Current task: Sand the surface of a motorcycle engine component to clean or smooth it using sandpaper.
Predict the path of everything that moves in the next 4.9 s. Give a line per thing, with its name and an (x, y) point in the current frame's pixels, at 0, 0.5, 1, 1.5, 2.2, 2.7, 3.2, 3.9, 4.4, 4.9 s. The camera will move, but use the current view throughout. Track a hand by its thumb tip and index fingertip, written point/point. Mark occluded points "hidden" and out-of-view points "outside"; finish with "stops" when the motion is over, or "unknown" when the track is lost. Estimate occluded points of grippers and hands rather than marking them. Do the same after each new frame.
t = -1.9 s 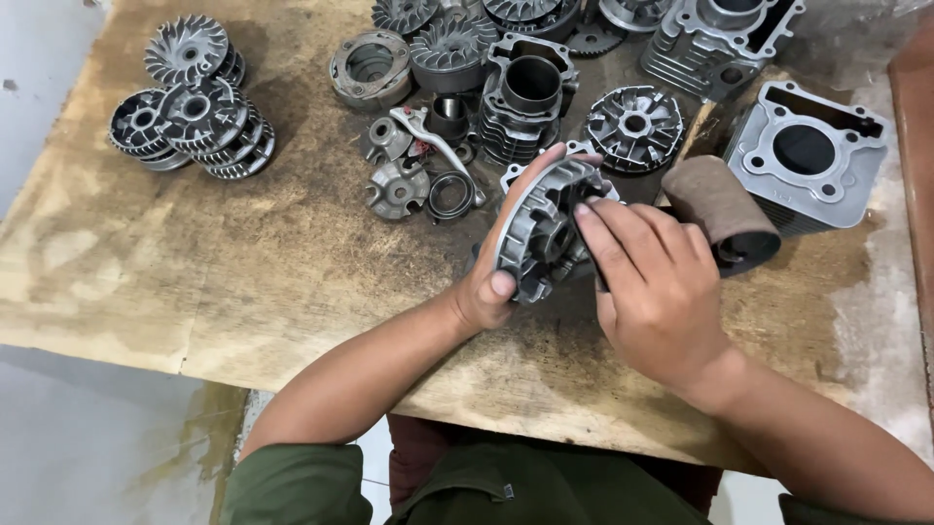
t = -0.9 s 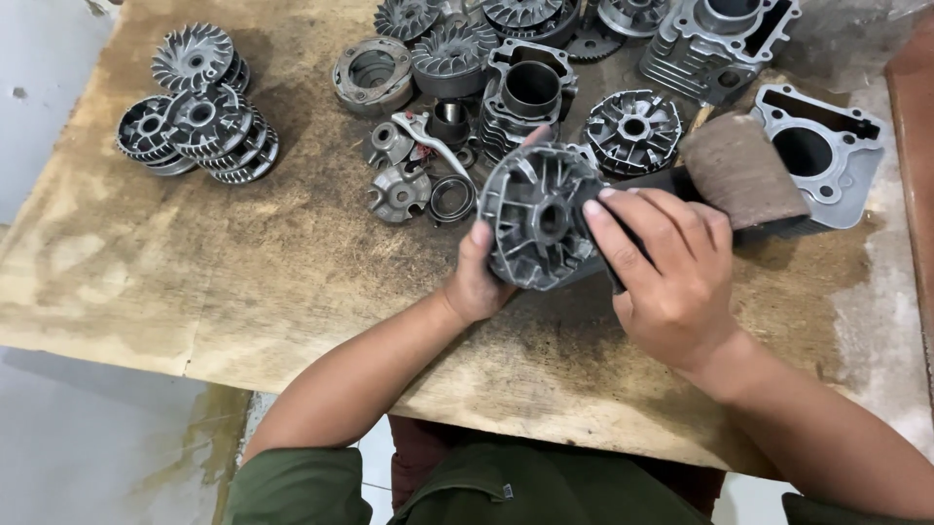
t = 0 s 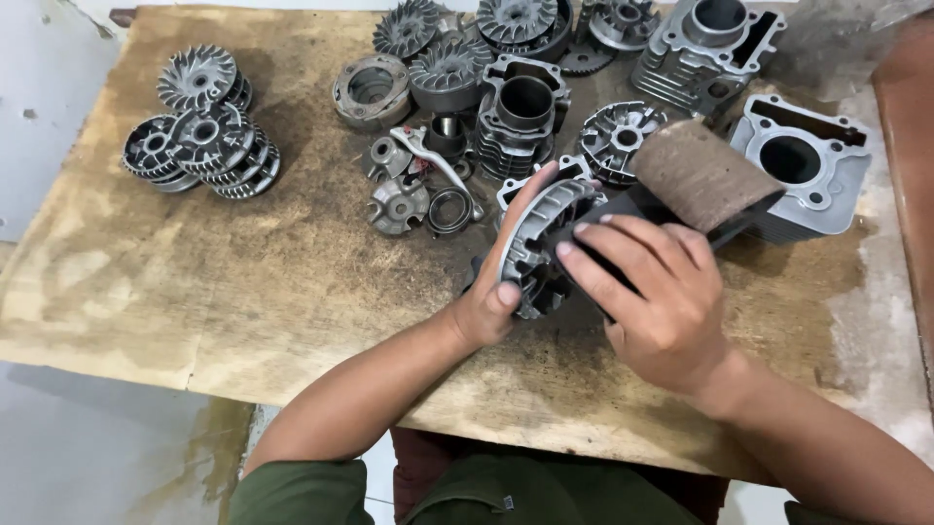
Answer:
round ribbed metal variator pulley: (547, 248) (544, 255) (540, 245) (545, 247) (544, 246) (534, 241) (547, 251) (522, 228) stops
rolled brown and black sandpaper: (679, 200) (702, 190) (692, 193) (688, 187) (672, 200) (721, 189) (679, 202) (674, 180) (647, 181) (648, 219)
left hand: (521, 293)/(555, 163) (515, 292)/(563, 171) (522, 290)/(545, 165) (524, 298)/(553, 173) (535, 308)/(549, 164) (517, 295)/(533, 155) (537, 303)/(548, 168) (454, 213)/(517, 181) (461, 199)/(530, 186) (486, 227)/(543, 175)
right hand: (595, 267)/(563, 246) (592, 254)/(572, 245) (614, 244)/(578, 234) (595, 251)/(568, 242) (593, 262)/(566, 249) (629, 234)/(601, 204) (594, 265)/(564, 235) (607, 218)/(577, 191) (598, 218)/(585, 192) (555, 245)/(549, 196)

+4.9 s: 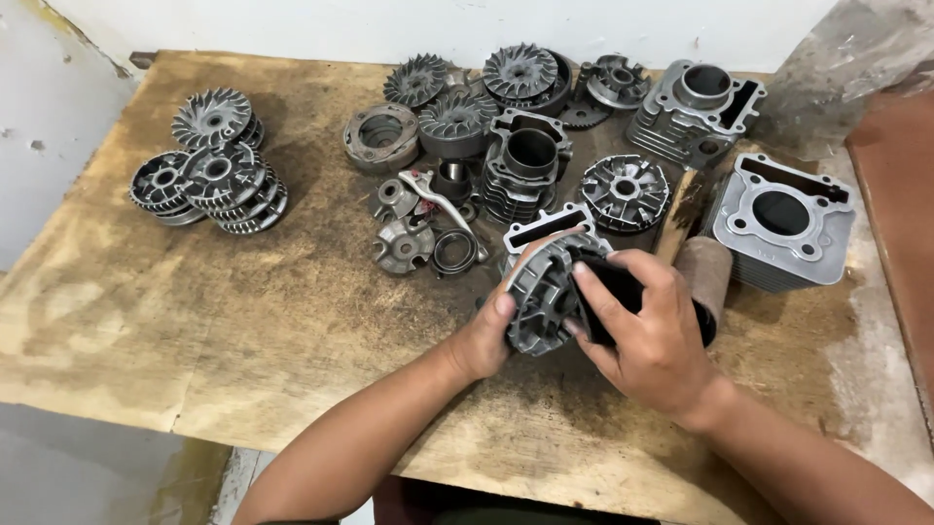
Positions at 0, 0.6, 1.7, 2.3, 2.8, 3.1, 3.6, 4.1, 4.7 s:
round ribbed metal variator pulley: (550, 295) (541, 286) (534, 286) (529, 292) (537, 299) (538, 303) (564, 330) stops
rolled brown and black sandpaper: (673, 292) (685, 306) (674, 245) (680, 245) (692, 245) (689, 246) (677, 264) (678, 268) (678, 259)
left hand: (517, 294)/(570, 244) (484, 262)/(548, 236) (461, 237)/(529, 233) (474, 223)/(546, 234) (493, 256)/(550, 258) (545, 383)/(562, 232) (560, 414)/(590, 273) (573, 419)/(590, 274) (568, 417)/(590, 280)
right hand: (578, 310)/(576, 265) (572, 316)/(578, 264) (601, 281)/(583, 274) (599, 301)/(572, 292) (629, 289)/(596, 282) (638, 294)/(612, 293) (597, 352)/(583, 344) (607, 348)/(585, 336) (604, 356)/(579, 330)

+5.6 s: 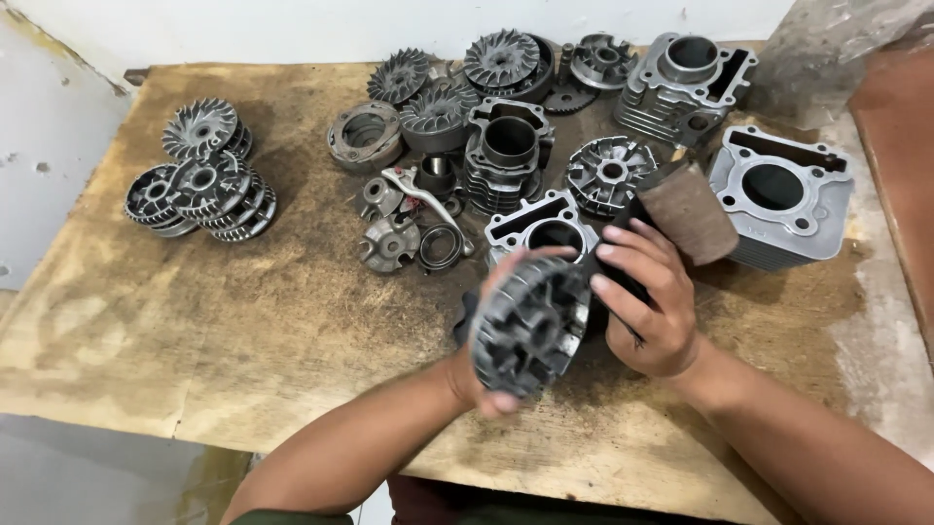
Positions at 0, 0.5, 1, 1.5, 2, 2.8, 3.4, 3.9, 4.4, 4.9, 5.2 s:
round ribbed metal variator pulley: (530, 327) (517, 287) (550, 327) (548, 333) (555, 331) (541, 310) (525, 290) (528, 281) (528, 276) (527, 272) (522, 264)
rolled brown and black sandpaper: (667, 229) (686, 224) (659, 279) (668, 254) (680, 230) (681, 223) (673, 219) (643, 222) (640, 208) (638, 213) (639, 221)
left hand: (524, 418)/(543, 258) (526, 360)/(501, 203) (559, 415)/(563, 266) (562, 410)/(571, 276) (567, 404)/(574, 264) (528, 377)/(557, 238) (503, 314)/(543, 212) (478, 262)/(530, 196) (499, 271)/(513, 260) (500, 266)/(511, 257) (493, 258)/(505, 247)
right hand: (617, 282)/(587, 278) (621, 282)/(590, 279) (578, 372)/(553, 389) (588, 360)/(567, 350) (608, 300)/(587, 285) (620, 271)/(596, 266) (615, 262)/(581, 252) (616, 267)/(599, 239) (610, 256)/(592, 238) stops

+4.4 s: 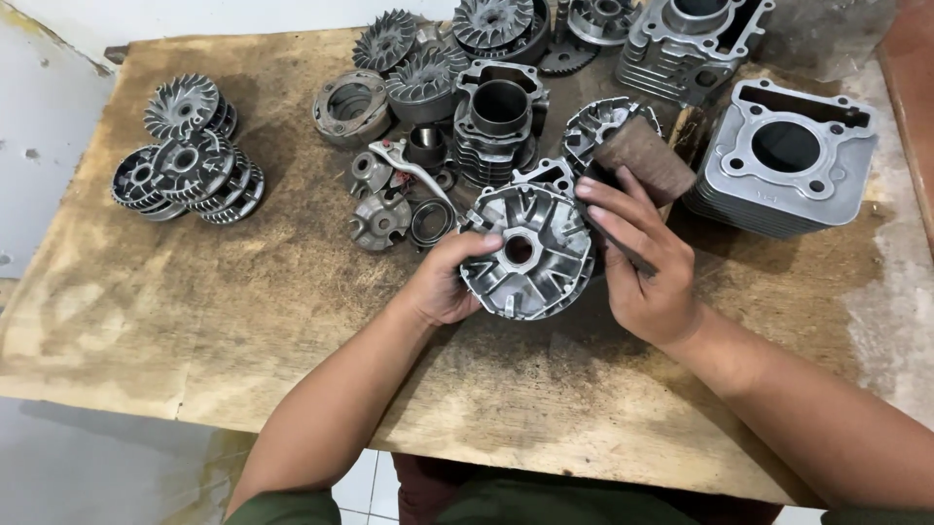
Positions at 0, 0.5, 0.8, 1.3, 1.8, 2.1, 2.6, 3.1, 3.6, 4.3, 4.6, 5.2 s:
round ribbed metal variator pulley: (525, 251) (524, 247) (519, 239) (515, 238) (511, 238) (511, 244) (507, 235) (505, 224) (505, 224) (509, 227) (514, 222) (513, 238)
rolled brown and black sandpaper: (638, 175) (638, 181) (638, 190) (645, 200) (660, 218) (667, 218) (643, 230) (651, 222) (634, 201) (639, 216) (645, 227) (648, 194)
left hand: (495, 248)/(510, 235) (495, 242)/(508, 231) (489, 234)/(501, 221) (485, 223)/(509, 212) (475, 221)/(504, 216) (464, 205)/(509, 211) (454, 197)/(510, 198) (440, 191)/(501, 185) (436, 189)/(500, 184) (443, 191)/(502, 183) (447, 191)/(505, 184) (440, 197)/(499, 173)
right hand: (607, 229)/(586, 210) (605, 231)/(590, 210) (604, 232)/(588, 204) (594, 242)/(570, 220) (573, 266)/(554, 264) (585, 297)/(559, 288) (568, 312)/(542, 307) (564, 292)/(535, 281) (574, 280)/(549, 262) (580, 309)/(540, 287) (568, 310)/(535, 291) (592, 265)/(568, 255)

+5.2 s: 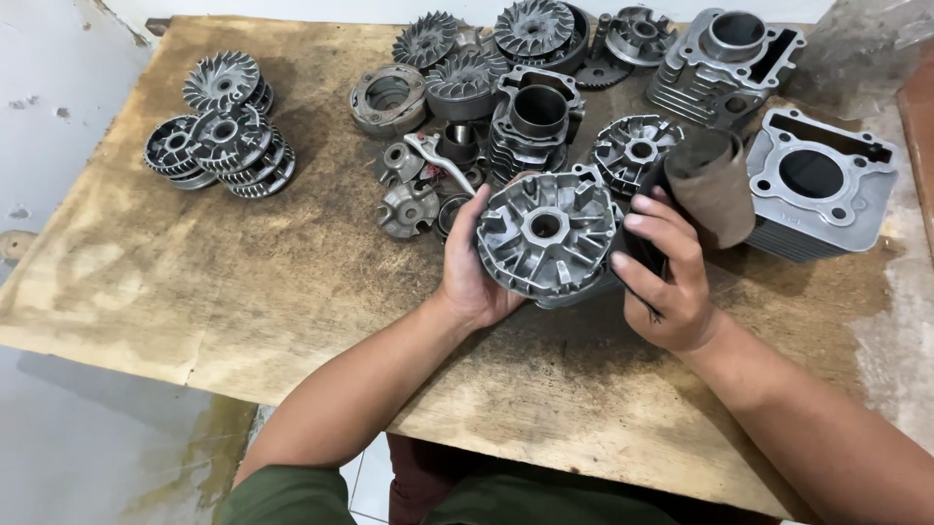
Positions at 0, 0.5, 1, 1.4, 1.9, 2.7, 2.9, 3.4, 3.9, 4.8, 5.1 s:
round ribbed metal variator pulley: (546, 233) (546, 225) (530, 214) (530, 222) (531, 218) (543, 218) (543, 219) (541, 218) (537, 222) (520, 239) (516, 236)
rolled brown and black sandpaper: (690, 200) (700, 199) (653, 236) (661, 243) (666, 227) (675, 251) (680, 251) (686, 265) (719, 225) (651, 266) (645, 265)
left hand: (481, 185)/(538, 170) (476, 191)/(545, 178) (451, 175)/(527, 165) (447, 185)/(524, 167) (452, 190)/(521, 169) (488, 205)/(532, 179) (491, 208)/(528, 183) (500, 212)/(525, 188) (472, 197)/(529, 179) (488, 238)/(514, 221) (488, 242)/(506, 217)
right hand: (626, 265)/(605, 252) (630, 260)/(614, 252) (582, 305)/(559, 296) (586, 320)/(554, 304) (595, 309)/(557, 285) (573, 311)/(546, 293) (573, 307)/(546, 285) (571, 302)/(541, 282) (635, 256)/(611, 235) (595, 349)/(546, 323) (580, 348)/(538, 317)

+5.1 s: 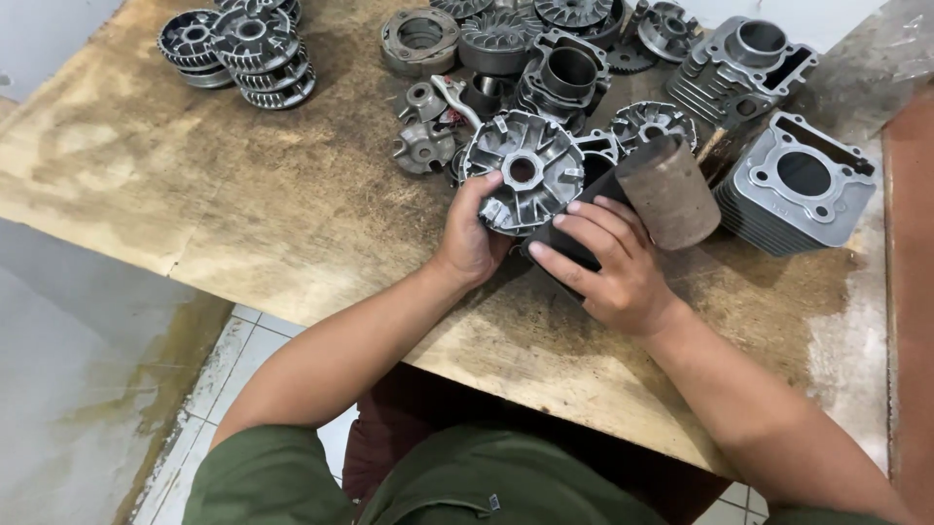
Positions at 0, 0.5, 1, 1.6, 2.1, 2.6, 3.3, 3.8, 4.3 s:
round ribbed metal variator pulley: (522, 172) (523, 167) (529, 165) (521, 169) (520, 178) (526, 184) (536, 194) (557, 211) (572, 226)
rolled brown and black sandpaper: (641, 203) (656, 193) (635, 201) (646, 185) (691, 151) (668, 168) (671, 168) (687, 153) (701, 159)
left hand: (496, 171)/(515, 154) (506, 186)/(509, 176) (518, 184)/(519, 179) (500, 184)/(503, 166) (487, 180)/(505, 158) (488, 177)/(506, 157) (501, 186)/(516, 167) (534, 203)/(550, 151) (562, 224)/(589, 167)
right hand: (568, 273)/(533, 244) (569, 256)/(534, 228) (560, 261)/(525, 239) (588, 267)/(545, 241) (624, 211)/(596, 194) (620, 271)/(562, 239) (614, 243)/(577, 223) (625, 216)/(599, 189) (615, 216)/(593, 191)

